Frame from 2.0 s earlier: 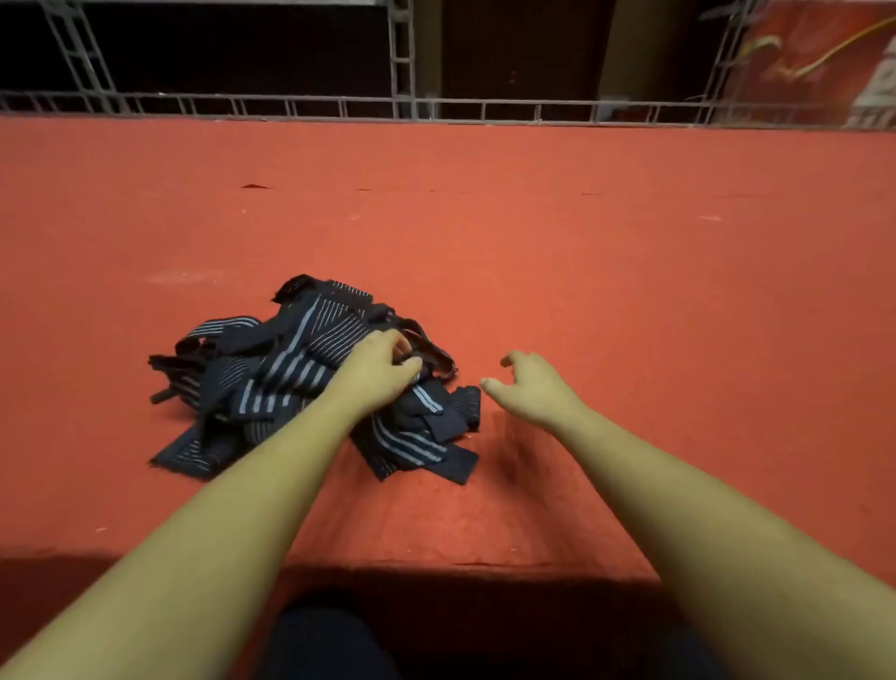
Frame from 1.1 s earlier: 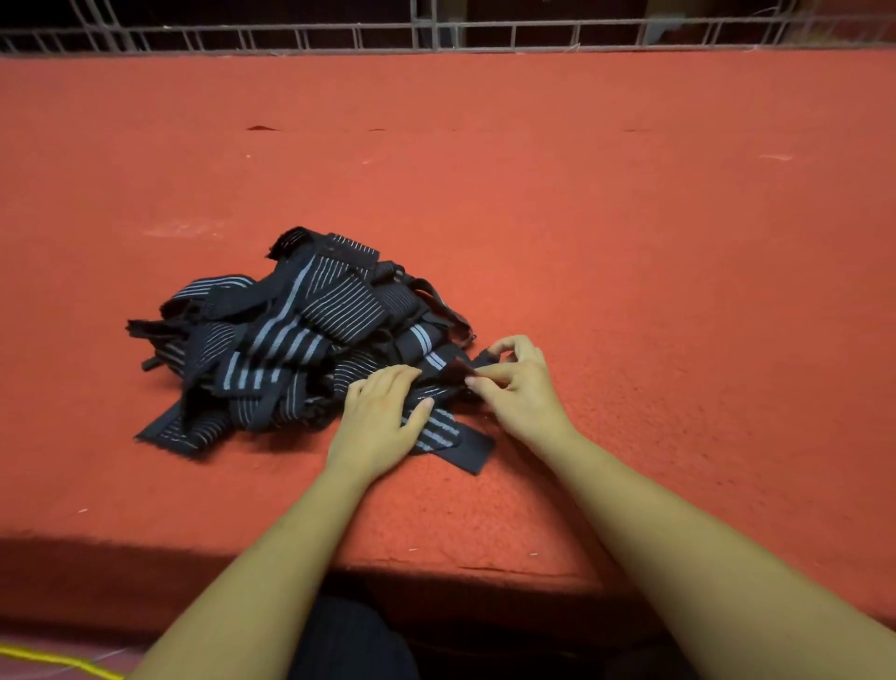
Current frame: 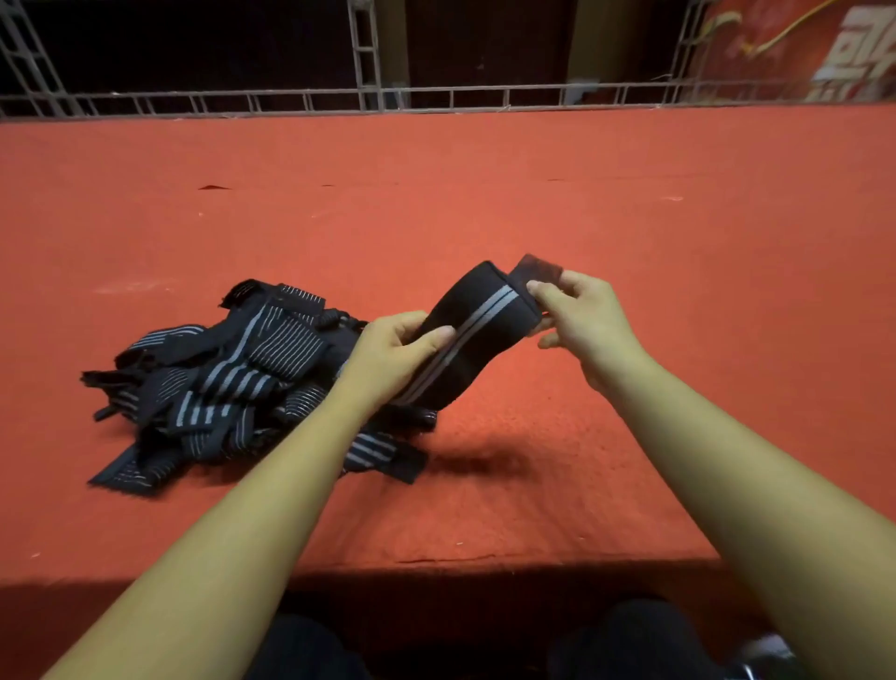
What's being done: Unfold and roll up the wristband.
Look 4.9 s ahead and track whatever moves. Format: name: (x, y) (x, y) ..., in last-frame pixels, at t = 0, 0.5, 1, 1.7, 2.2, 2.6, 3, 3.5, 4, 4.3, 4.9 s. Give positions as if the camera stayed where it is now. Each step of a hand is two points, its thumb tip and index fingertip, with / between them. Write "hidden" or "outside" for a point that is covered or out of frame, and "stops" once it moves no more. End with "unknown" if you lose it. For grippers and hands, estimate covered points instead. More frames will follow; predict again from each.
black wristband with double grey centre stripe: (469, 329) (503, 352) (553, 397) (521, 403) (522, 420) (544, 435) (544, 441) (528, 440) stops
black pinstriped wristband: (409, 418) (409, 418) (409, 418) (409, 418) (409, 418) (409, 418) (409, 418) (371, 403) (365, 399) (422, 399) (436, 418)
left hand: (449, 333)/(445, 351) (498, 364)/(504, 349) (529, 463)/(540, 439) (521, 449)/(518, 421) (512, 462)/(519, 448) (534, 492)/(526, 471) (491, 471)/(489, 460) (397, 449)/(367, 420) (395, 447)/(352, 401) (384, 438)/(379, 417) (358, 389)/(367, 392)
right hand: (534, 284)/(523, 294) (532, 302)/(536, 297) (581, 273)/(579, 267) (522, 320)/(533, 307) (523, 414)/(539, 380) (537, 440)/(545, 409) (538, 458)/(545, 413) (420, 429)/(435, 385) (440, 395)/(436, 400) (490, 383)/(488, 391) (531, 417)/(530, 417)

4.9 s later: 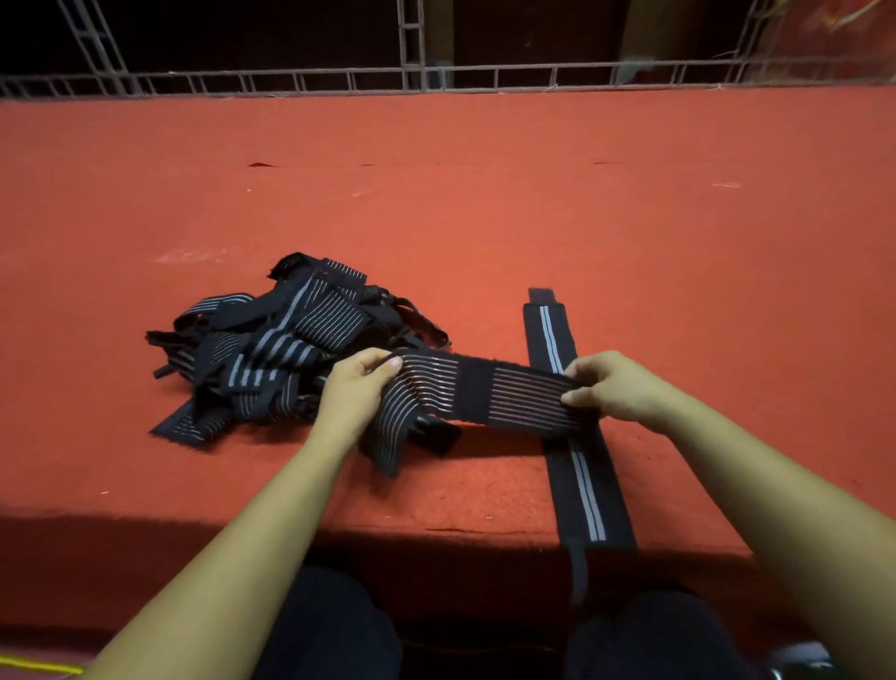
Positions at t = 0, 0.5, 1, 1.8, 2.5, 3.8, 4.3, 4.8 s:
black pinstriped wristband: (473, 391) (486, 375) (488, 357) (526, 410) (501, 412) (504, 459) stops
black wristband with four grey stripes: (431, 436) (431, 436) (431, 436) (431, 436) (431, 436) (431, 436) (376, 390) (431, 379)
left hand: (397, 361)/(405, 364) (473, 393)/(459, 342) (465, 316)/(468, 343) (506, 461)/(492, 386) (503, 463)/(497, 413) (435, 443)/(429, 428) (401, 412)/(390, 418) (418, 357)/(428, 370)
right hand: (567, 400)/(566, 399) (546, 350)/(538, 335) (507, 343)/(510, 343) (558, 293)/(567, 294) (516, 322)/(521, 330) (511, 429)/(513, 400) (442, 443)/(439, 411) (447, 370)/(449, 354)

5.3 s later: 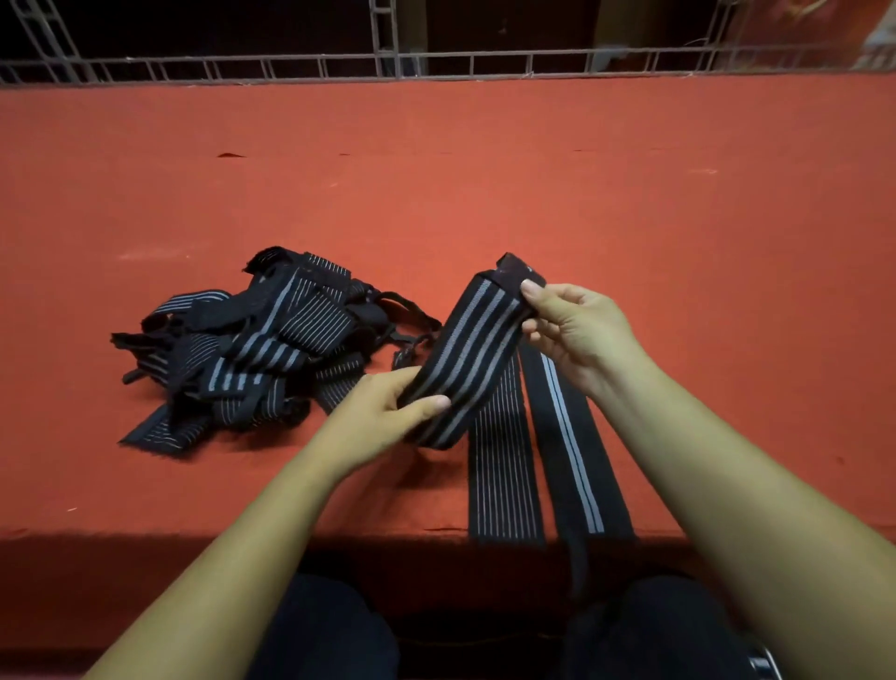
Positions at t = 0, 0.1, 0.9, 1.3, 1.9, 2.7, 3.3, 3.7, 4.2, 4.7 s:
black wristband with four grey stripes: (465, 358) (474, 362) (558, 335) (720, 362) (683, 403) (662, 388) (661, 435) stops
black pinstriped wristband with velcro patch: (337, 386) (337, 386) (337, 386) (337, 386) (337, 386) (337, 386) (337, 386) (337, 386) (365, 403) (407, 393)
left hand: (445, 400)/(449, 391) (463, 401)/(470, 392) (510, 381)/(515, 377) (641, 378)/(653, 365) (631, 414)/(625, 391) (632, 409)/(627, 394) (600, 405)/(600, 403) (402, 398)/(404, 395) (350, 403)/(351, 402) (370, 401)/(372, 369)
right hand: (520, 288)/(532, 293) (525, 288)/(535, 285) (575, 282)/(589, 270) (664, 240)/(673, 224) (646, 304)/(655, 306) (603, 313)/(602, 299) (625, 393)/(619, 375) (509, 375)/(512, 341) (375, 406)/(397, 402) (441, 395)/(456, 388)

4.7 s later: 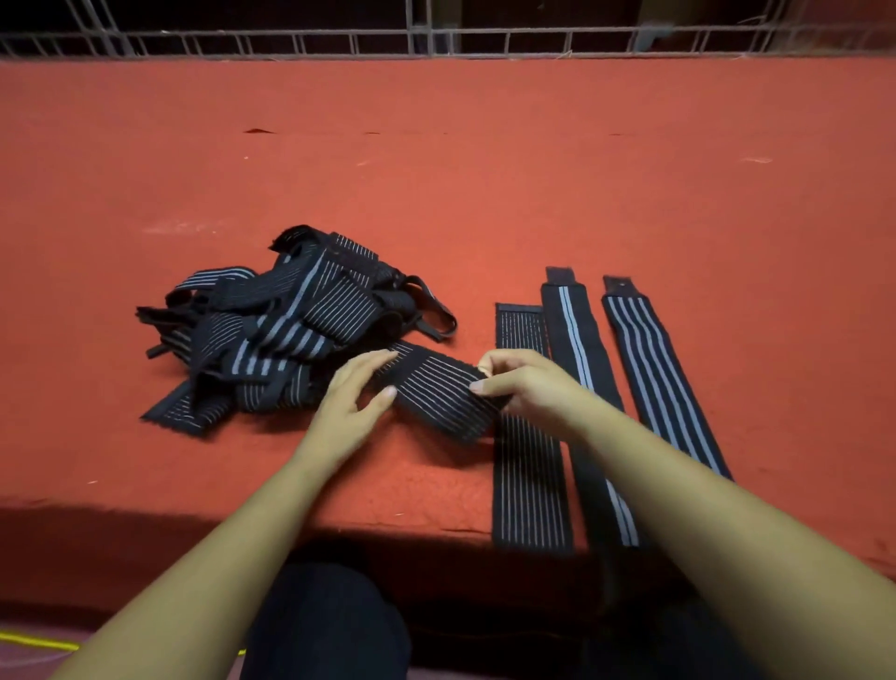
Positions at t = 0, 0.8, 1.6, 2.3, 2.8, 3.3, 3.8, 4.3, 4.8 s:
black pinstriped wristband with velcro patch: (434, 387) (503, 378) (510, 410) (585, 385) (550, 387) (536, 399) (537, 419) (534, 424) (534, 433)
left hand: (393, 392)/(396, 358) (508, 329)/(496, 342) (531, 418)/(520, 392) (545, 494)/(540, 506) (527, 522)/(514, 425) (533, 501)/(507, 459) (531, 476)/(526, 428) (528, 471)/(524, 426) (492, 334)/(497, 317)
right hand: (470, 391)/(487, 385) (575, 325)/(578, 311) (614, 335)/(626, 335) (639, 243)/(650, 237) (584, 257)/(591, 255) (553, 269)/(558, 267) (534, 292)/(540, 291) (524, 305)/(536, 303) (541, 331)/(549, 327)

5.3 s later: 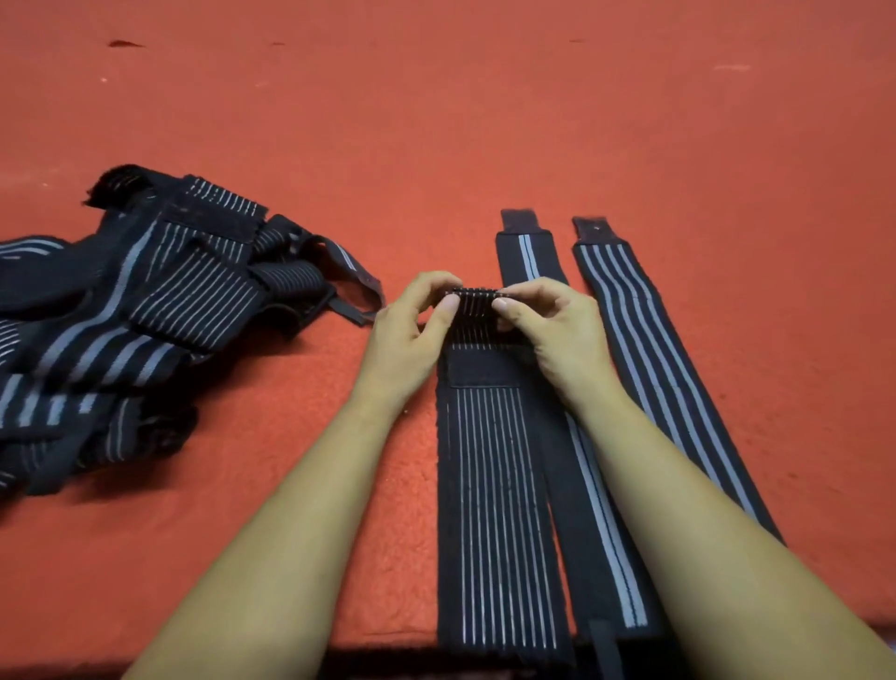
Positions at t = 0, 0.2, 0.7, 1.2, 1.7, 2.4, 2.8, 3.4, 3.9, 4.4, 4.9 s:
black pinstriped wristband with velcro patch: (493, 456) (494, 454) (496, 457) (494, 454) (496, 456) (495, 451) (496, 453) (487, 422) (490, 414) (479, 391) (478, 373)
left hand: (450, 298)/(460, 285) (452, 296)/(461, 284) (465, 292)/(476, 299) (461, 300)/(465, 271) (457, 288)/(464, 280) (454, 287)/(464, 273) (453, 279)/(467, 279) (466, 302)/(460, 279) (467, 291)/(472, 295) (468, 310)/(462, 264) (464, 308)/(463, 282)
right hand: (499, 305)/(499, 300) (502, 293)/(507, 267) (496, 302)/(492, 296) (491, 290)/(488, 271) (496, 296)/(495, 282) (494, 289)/(497, 269) (491, 304)/(491, 277) (488, 295)/(489, 268) (496, 310)/(499, 280) (486, 287)/(485, 271) (489, 308)/(494, 276)

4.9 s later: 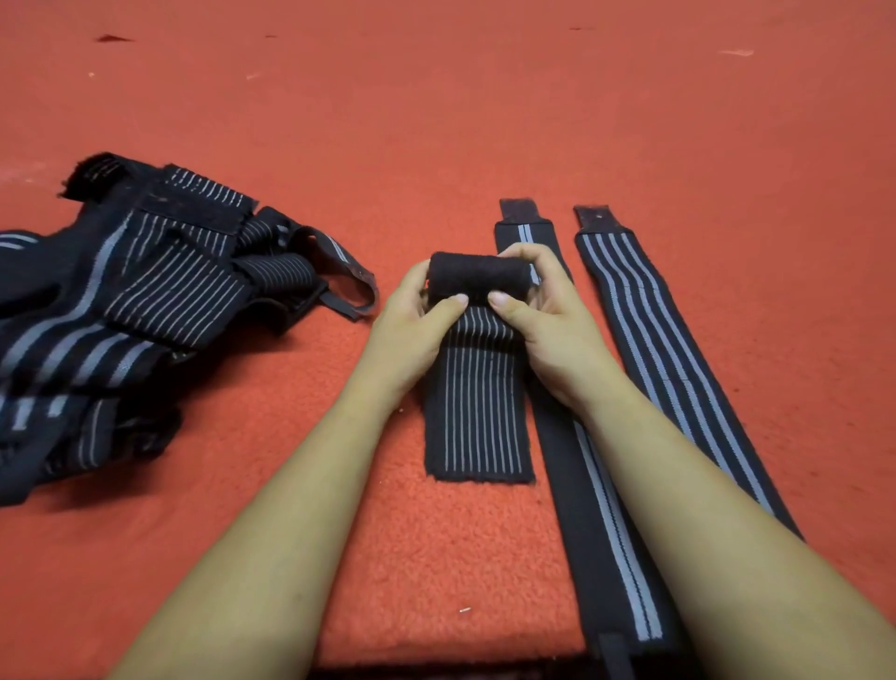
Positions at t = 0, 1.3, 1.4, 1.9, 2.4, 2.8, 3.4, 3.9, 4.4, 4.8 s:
black pinstriped wristband: (477, 278) (467, 290) (476, 287) (490, 282) (487, 294) (476, 292) (643, 214) (724, 272) (753, 271) (753, 271)
black pinstriped wristband with velcro patch: (477, 367) (467, 328) (473, 325) (488, 307) (487, 294) (476, 292) (643, 214) (724, 272) (753, 271) (753, 271)
left hand: (461, 299)/(460, 272) (456, 294)/(456, 264) (469, 294)/(453, 264) (467, 303)/(450, 307) (474, 289)/(476, 290) (476, 317)/(466, 268) (659, 228)/(643, 191) (752, 272)/(714, 247) (530, 244)/(522, 226) (187, 264)/(187, 239)
right hand: (488, 299)/(492, 265) (476, 286)/(486, 273) (485, 276)/(494, 270) (503, 276)/(516, 250) (512, 324)/(496, 280) (481, 286)/(487, 255) (700, 211)/(703, 170) (789, 270)/(800, 250) (719, 251)/(720, 236) (377, 299)/(400, 254)

